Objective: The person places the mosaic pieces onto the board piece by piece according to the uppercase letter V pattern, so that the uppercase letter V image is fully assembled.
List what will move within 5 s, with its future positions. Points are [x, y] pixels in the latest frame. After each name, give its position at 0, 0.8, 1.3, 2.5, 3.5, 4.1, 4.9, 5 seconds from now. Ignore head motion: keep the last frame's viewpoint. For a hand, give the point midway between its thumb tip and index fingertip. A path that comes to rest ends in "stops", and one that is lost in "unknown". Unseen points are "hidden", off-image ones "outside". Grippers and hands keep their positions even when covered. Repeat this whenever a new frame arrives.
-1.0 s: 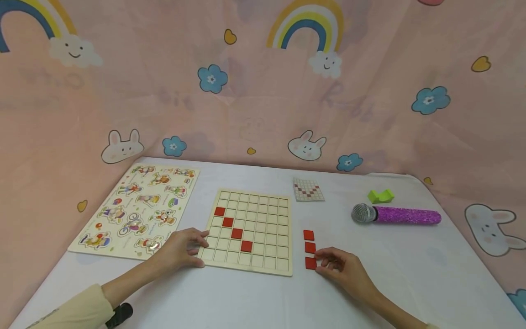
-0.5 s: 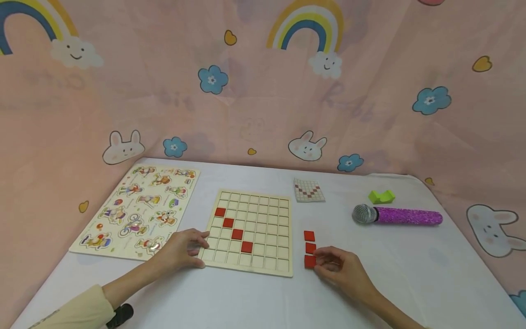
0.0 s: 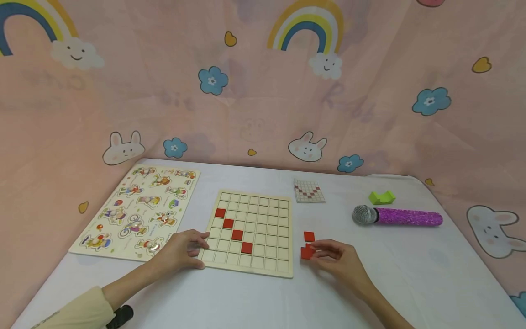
red square mosaic tile: [307, 253] [292, 246] [280, 239] [262, 238] stops
right hand: [319, 250] [304, 242] [291, 236] [273, 237] [285, 232] [326, 242] stops

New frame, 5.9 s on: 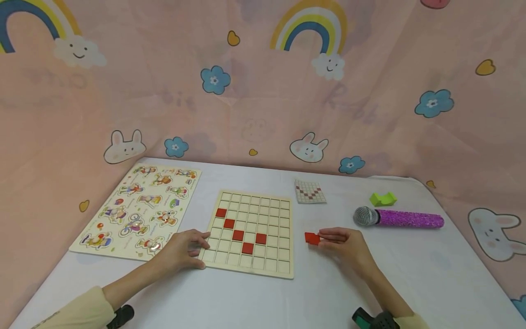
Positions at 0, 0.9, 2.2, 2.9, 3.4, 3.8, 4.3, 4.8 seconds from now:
red square mosaic tile: [314, 239] [298, 232] [274, 229] stops
right hand: [326, 236] [310, 227] [285, 227] [286, 225] [309, 222] [326, 226] [324, 234] [320, 234]

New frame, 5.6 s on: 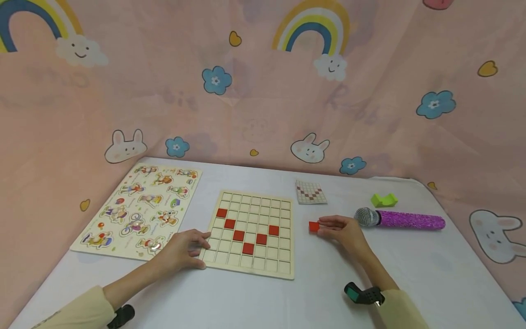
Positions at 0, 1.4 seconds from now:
red square mosaic tile: [314, 228] [291, 222]
right hand: [326, 224] [303, 219]

